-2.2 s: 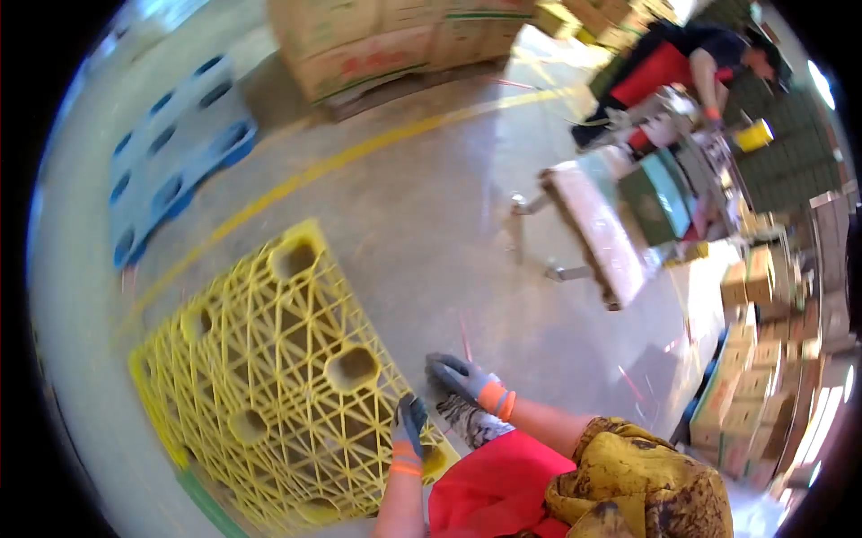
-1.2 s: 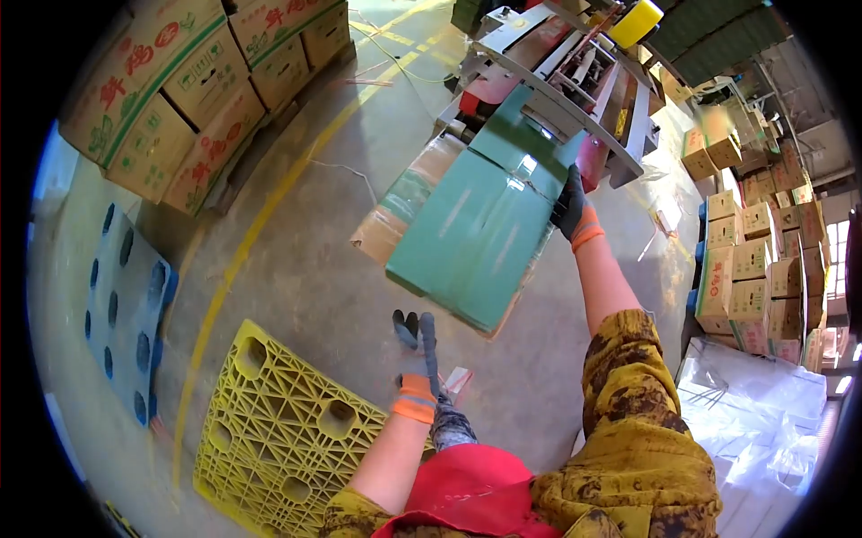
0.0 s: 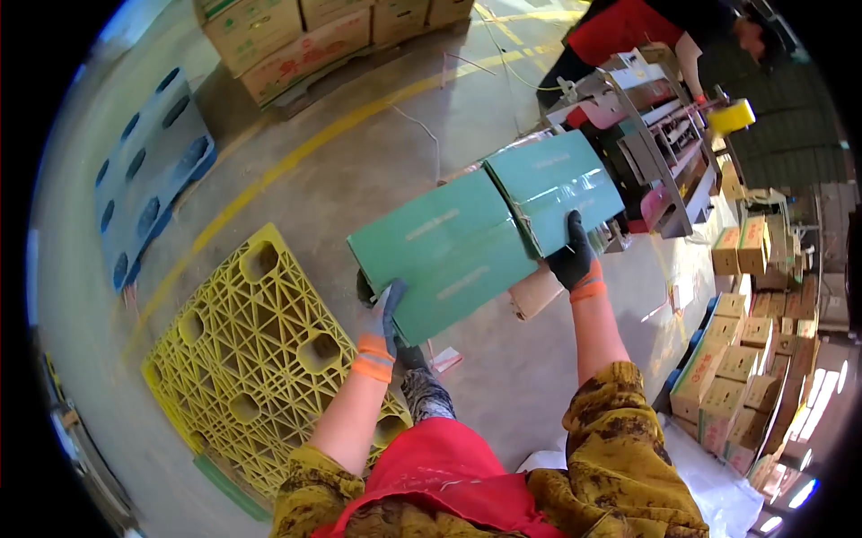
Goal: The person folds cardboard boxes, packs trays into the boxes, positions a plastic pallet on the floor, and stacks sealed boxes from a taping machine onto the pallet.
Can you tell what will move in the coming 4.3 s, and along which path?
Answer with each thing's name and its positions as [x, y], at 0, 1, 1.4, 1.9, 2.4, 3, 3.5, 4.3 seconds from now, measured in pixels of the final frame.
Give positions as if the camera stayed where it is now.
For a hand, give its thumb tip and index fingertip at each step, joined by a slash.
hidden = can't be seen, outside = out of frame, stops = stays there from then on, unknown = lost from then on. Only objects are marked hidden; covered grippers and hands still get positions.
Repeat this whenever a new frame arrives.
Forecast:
green sealed box: [442, 256] [263, 511] [269, 498] [263, 498] stops
green sealed box: [555, 188] [228, 482] [232, 475] stops
green sealed box: hidden hidden hidden hidden [547, 223] [547, 223] [526, 242] [419, 283]
green sealed box: hidden hidden hidden hidden hidden [621, 169] [614, 183] [550, 210]
left hand: [390, 285]/[386, 280] [281, 521]/[281, 518] [288, 509]/[289, 506] [284, 510]/[288, 504] [312, 460]/[316, 451] [478, 299]/[462, 280] [494, 280]/[485, 272] [373, 334]/[368, 323]
right hand: [577, 217]/[559, 211] [239, 472]/[241, 465] [242, 466]/[244, 461] [239, 466]/[243, 459] [324, 434]/[327, 426] [633, 271]/[624, 266] [641, 219]/[626, 218] [570, 234]/[550, 229]

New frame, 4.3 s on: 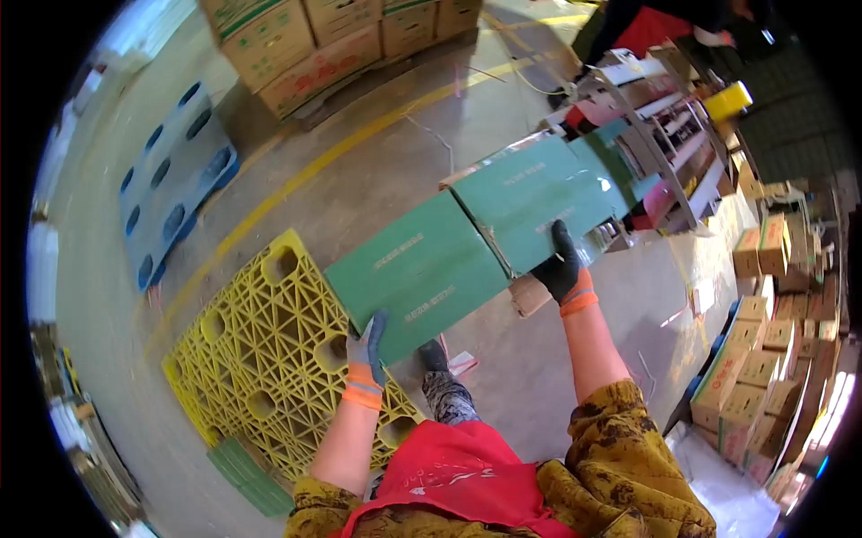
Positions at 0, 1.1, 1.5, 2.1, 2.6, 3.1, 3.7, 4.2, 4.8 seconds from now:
green sealed box: [418, 273] [299, 483] [309, 477] hidden hidden hidden [293, 485] stops
green sealed box: [532, 199] [258, 462] [256, 457] stops
green sealed box: [622, 164] [622, 164] [622, 164] [622, 164] [527, 229] [509, 228] [453, 261] [345, 370] [323, 488]
green sealed box: hidden hidden hidden [521, 224] [594, 174] [594, 171] [558, 190] [483, 241] [294, 441]
left hand: [375, 320]/[372, 312] [310, 501]/[314, 496] [322, 498]/[328, 495] [358, 375]/[365, 364] [466, 270]/[455, 257] [444, 281]/[443, 270] [399, 308]/[402, 297] [344, 369]/[347, 351] [344, 502]/[344, 491]
right hand: [561, 226]/[544, 223] [268, 451]/[273, 445] [272, 445]/[277, 438] [454, 369]/[455, 356] [614, 202]/[595, 207] [600, 194]/[592, 204] [581, 208]/[562, 217] [526, 260]/[508, 250] [303, 433]/[307, 426]

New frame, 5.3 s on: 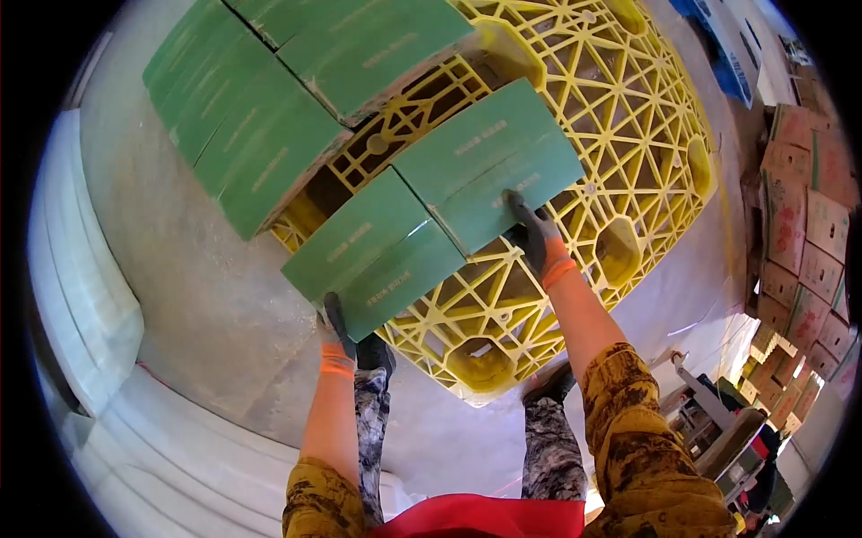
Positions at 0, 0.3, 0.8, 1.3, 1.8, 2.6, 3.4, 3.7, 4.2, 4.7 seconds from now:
green sealed box: [373, 253] [350, 252] [359, 249] [371, 245] [386, 240] stops
green sealed box: [485, 164] [512, 161] [510, 174] stops
green sealed box: [715, 473] [715, 473] [715, 473] [723, 445] [739, 450] [744, 440] [464, 366] [442, 307] [427, 300] [456, 306]
green sealed box: hidden hidden [749, 489] [738, 489] [736, 486] [742, 478] [582, 299] [554, 248] [548, 227] [548, 227]
left hand: [326, 297]/[332, 285] [330, 312]/[323, 301] [747, 449]/[737, 427] [751, 470]/[752, 457] [759, 466]/[758, 455] [766, 448]/[760, 439] [439, 424]/[430, 400] [411, 355]/[415, 340] [391, 349]/[385, 341] [688, 440]/[680, 424]
right hand: [516, 197]/[513, 194] [548, 243]/[541, 233] [712, 509]/[708, 501] [728, 498]/[720, 491] [724, 494]/[715, 490] [725, 490]/[727, 483] [610, 328]/[606, 312] [585, 275]/[580, 262] [588, 304]/[582, 291] [678, 484]/[675, 475]

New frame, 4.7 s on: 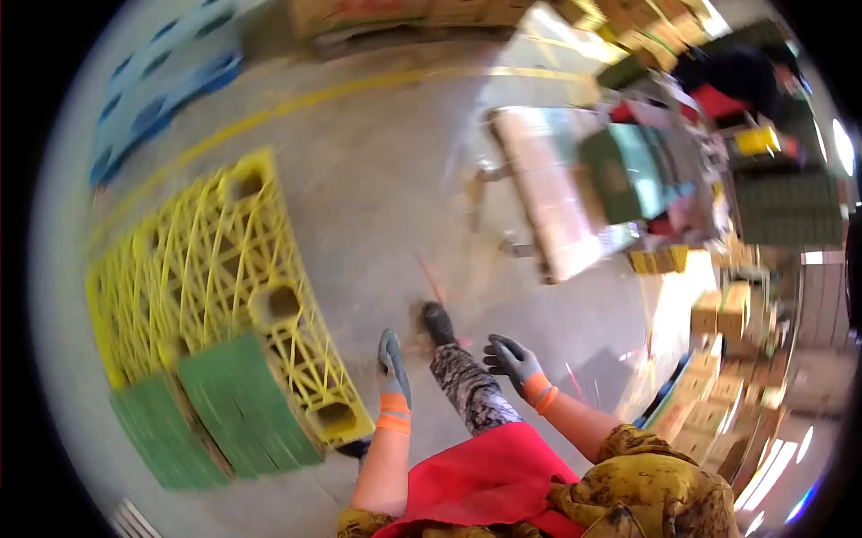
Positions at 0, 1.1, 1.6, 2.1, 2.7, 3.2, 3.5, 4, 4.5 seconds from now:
green sealed box: [622, 172] [491, 230] [469, 243] [389, 437] [334, 423] [326, 420] [320, 418] stops
green sealed box: hidden [641, 172] [607, 184] [367, 331] [297, 361] [290, 358] [288, 348] stops
left hand: [386, 350]/[386, 337] [519, 218]/[481, 213] [457, 250]/[439, 246] [380, 499]/[370, 487] [338, 457]/[339, 448] [338, 451]/[344, 451] [343, 487]/[349, 486] [351, 124]/[358, 128] [555, 61]/[542, 78]
right hand: [500, 346]/[493, 338] [662, 193]/[650, 204] [658, 186]/[650, 179] [411, 275]/[388, 234] [297, 335]/[288, 314] [293, 329]/[282, 305] [340, 326]/[341, 302] [585, 172]/[571, 181] [511, 193]/[513, 211]

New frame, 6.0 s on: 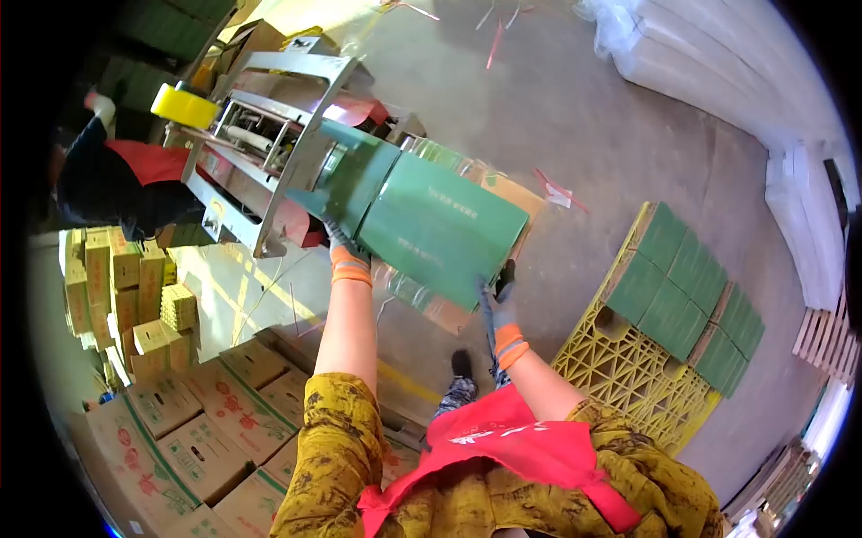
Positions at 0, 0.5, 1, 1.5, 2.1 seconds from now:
green sealed box: [442, 229] [516, 252] [598, 468] [658, 493] [686, 454]
green sealed box: [343, 182] [401, 205] [590, 426] [688, 451] [711, 428]
left hand: [325, 212]/[352, 202] [397, 242]/[426, 236] [574, 455]/[572, 442] [674, 466]/[667, 458] [704, 434]/[700, 430]
right hand: [478, 286]/[509, 267] [565, 301]/[583, 278] [600, 497]/[606, 483] [640, 513]/[641, 509] [673, 469]/[672, 467]

